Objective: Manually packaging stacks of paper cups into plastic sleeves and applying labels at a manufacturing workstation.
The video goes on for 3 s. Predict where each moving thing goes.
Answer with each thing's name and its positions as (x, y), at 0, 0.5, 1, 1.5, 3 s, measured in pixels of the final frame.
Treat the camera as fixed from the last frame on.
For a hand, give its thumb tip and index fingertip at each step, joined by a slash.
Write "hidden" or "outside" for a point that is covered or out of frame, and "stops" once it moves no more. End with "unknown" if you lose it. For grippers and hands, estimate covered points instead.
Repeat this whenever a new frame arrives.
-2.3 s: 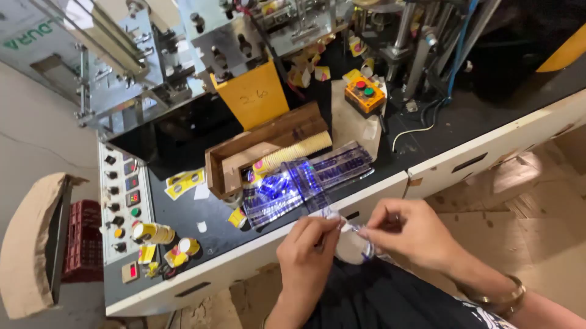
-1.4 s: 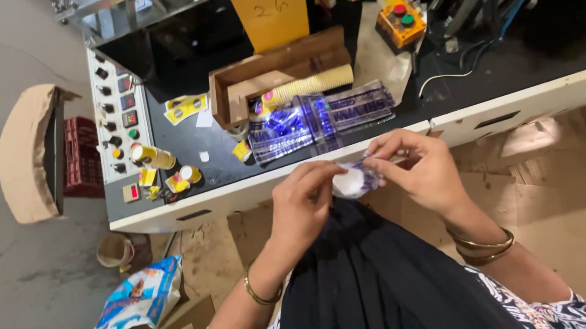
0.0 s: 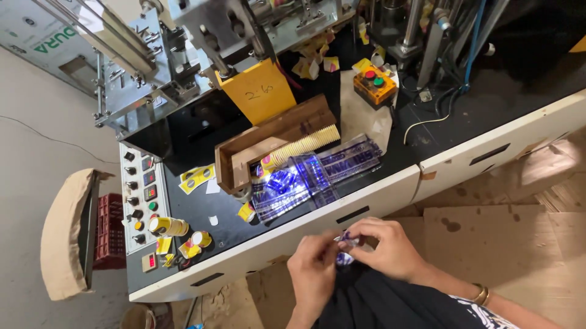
paper cup stack in printed sleeve: (345, 250) (354, 242) (337, 233) (278, 291) hidden
long yellow paper cup stack: (300, 149) (300, 149) (300, 149) (300, 149) (292, 167)
left hand: (336, 243)/(335, 234) (351, 243)/(351, 244) (321, 231)/(322, 228) (277, 299)/(265, 283) (261, 184)/(260, 166)
right hand: (345, 249)/(349, 237) (363, 243)/(359, 233) (346, 237)/(352, 233) (288, 287)/(277, 284) (331, 159)/(334, 156)

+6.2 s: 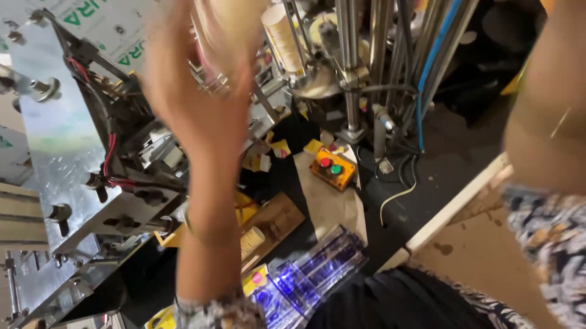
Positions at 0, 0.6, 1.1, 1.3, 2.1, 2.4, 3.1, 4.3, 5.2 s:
long yellow paper cup stack: (245, 246) (245, 246) (245, 246) (245, 246) (199, 284) (197, 284) (212, 275) (237, 282) (236, 291)
short yellow paper cup stack: (224, 37) (296, 271) (263, 295) (262, 300) (268, 298) (269, 296) (269, 296) (262, 303) (267, 309)
small bunch of yellow paper cups: hidden hidden (316, 239) (296, 232) (284, 240) (283, 240) (309, 225) (307, 251) hidden
left hand: (240, 27)/(221, 35) (288, 292)/(271, 261) (296, 277)/(283, 259) (295, 280)/(281, 265) (280, 281)/(272, 274) (275, 259)/(260, 249) (266, 266)/(252, 254) (306, 269)/(292, 254) (280, 259)/(283, 245)
right hand: (383, 61)/outside (307, 275)/(306, 253) (314, 250)/(316, 232) (295, 242)/(300, 222) (292, 241)/(293, 236) (285, 245)/(289, 237) (315, 228)/(315, 221) (312, 244)/(313, 240) (302, 250)/(302, 236)

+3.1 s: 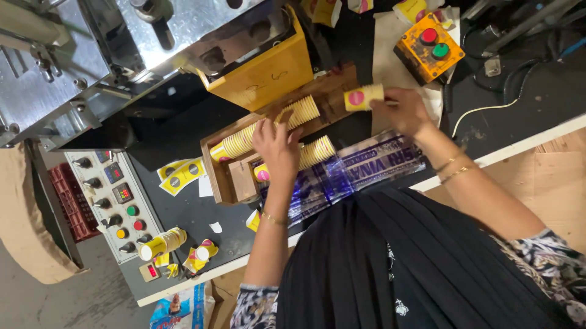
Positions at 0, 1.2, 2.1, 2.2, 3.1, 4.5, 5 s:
long yellow paper cup stack: (264, 131) (262, 136) (264, 144) (269, 142) (278, 134) stops
short yellow paper cup stack: (295, 159) (292, 165) (317, 164) stops
small bunch of yellow paper cups: (363, 98) (348, 127) hidden hidden hidden hidden hidden
folded purple-printed plastic sleeves: (334, 179) (334, 179) (334, 179) (334, 179) (325, 196) (326, 175) (293, 131)
left hand: (302, 130)/(292, 111) (346, 148)/(339, 127) (324, 128)/(332, 113) (329, 126)/(334, 115) (316, 208)/(302, 195) (311, 193)/(283, 158) (278, 174)/(250, 153)
right hand: (372, 104)/(373, 95) (357, 121)/(358, 117) (348, 125)/(352, 109) (364, 145)/(366, 137) (345, 177)/(343, 179) unknown

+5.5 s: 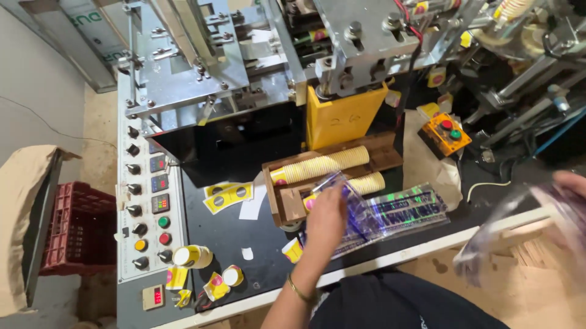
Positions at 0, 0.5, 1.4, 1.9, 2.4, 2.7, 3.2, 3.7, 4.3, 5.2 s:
clear purple-printed plastic sleeve: (513, 219) (418, 225) (445, 243) outside (583, 299) outside outside (580, 313) (547, 293) (526, 259)
left hand: (342, 207)/(345, 181) (396, 222)/(414, 222) (411, 238)/(417, 229) outside outside (578, 301)/(575, 300) (581, 293)/(570, 288) (560, 291)/(544, 286) (542, 290)/(552, 277) (478, 288)/(473, 268)
right hand: (539, 217)/(547, 172) (421, 230)/(404, 208) (541, 217)/(537, 216) (572, 266)/(564, 255) (582, 280)/(567, 269) outside/(580, 282) outside outside/(585, 281) (547, 281)/(545, 270) (549, 212)/(539, 209)

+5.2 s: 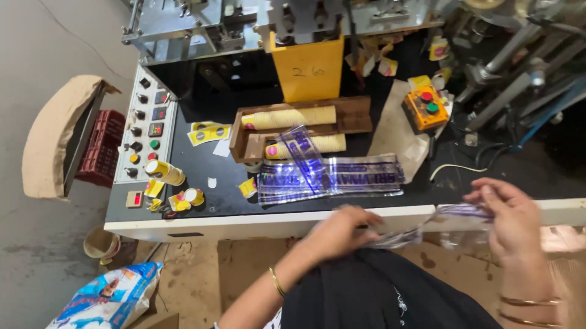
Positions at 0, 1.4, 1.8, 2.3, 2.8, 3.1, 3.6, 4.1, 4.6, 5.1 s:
long yellow paper cup stack: (288, 118) (249, 126) (259, 146) (317, 183) (392, 204) (417, 216) (492, 283) outside (507, 319) (408, 281)
clear purple-printed plastic sleeve: (435, 224) (294, 163) (294, 83) (353, 78) (390, 108) (406, 187) (474, 283) outside (482, 310) (401, 270)
left hand: (374, 236)/(377, 220) (231, 120)/(233, 95) (267, 92)/(279, 79) (339, 107)/(348, 87) (354, 159)/(346, 140) (359, 277)/(351, 270) (475, 281)/(460, 266) (515, 319)/(498, 300) (489, 307)/(493, 296) (388, 265)/(387, 264)
right hand: (482, 188)/(474, 184) (347, 167)/(348, 175) (338, 81)/(337, 82) (362, 70)/(367, 68) (414, 165)/(425, 168) (424, 291)/(430, 295) (486, 306)/(497, 302) outside (510, 324)/(508, 310) (436, 279)/(431, 273)

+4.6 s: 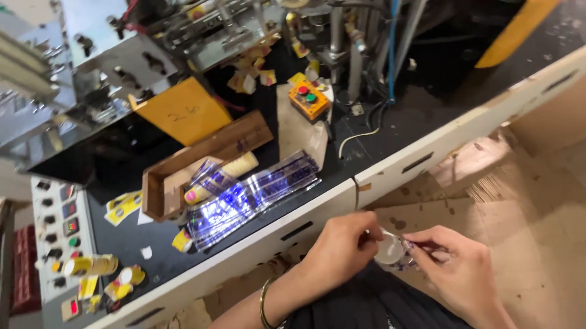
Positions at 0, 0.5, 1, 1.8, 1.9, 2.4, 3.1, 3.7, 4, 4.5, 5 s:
long yellow paper cup stack: (392, 251) (328, 258) (256, 265) (190, 326) outside (198, 323) outside outside hidden hidden hidden
short yellow paper cup stack: (221, 179) (221, 179) (221, 179) (221, 179) (221, 179) (221, 179) (221, 179) (221, 179) (221, 179) (221, 179) (230, 195)
clear purple-printed plastic sleeve: (396, 252) (329, 253) (256, 259) (189, 320) (193, 325) (199, 321) outside outside hidden hidden hidden
left hand: (378, 249)/(376, 238) (306, 256)/(308, 255) (250, 258)/(257, 258) (189, 308)/(185, 302) (192, 312)/(190, 306) (199, 311)/(200, 306) outside/(175, 321) outside outside (190, 228)/(189, 207) (213, 207)/(214, 199)
right hand: (412, 253)/(407, 242) (351, 246)/(345, 244) (251, 285)/(249, 278) (217, 302)/(219, 293) (216, 305)/(218, 294) (212, 315)/(215, 304) outside (235, 302)/(222, 291) (253, 293)/(243, 274) (269, 210)/(273, 195) (265, 190)/(265, 185)

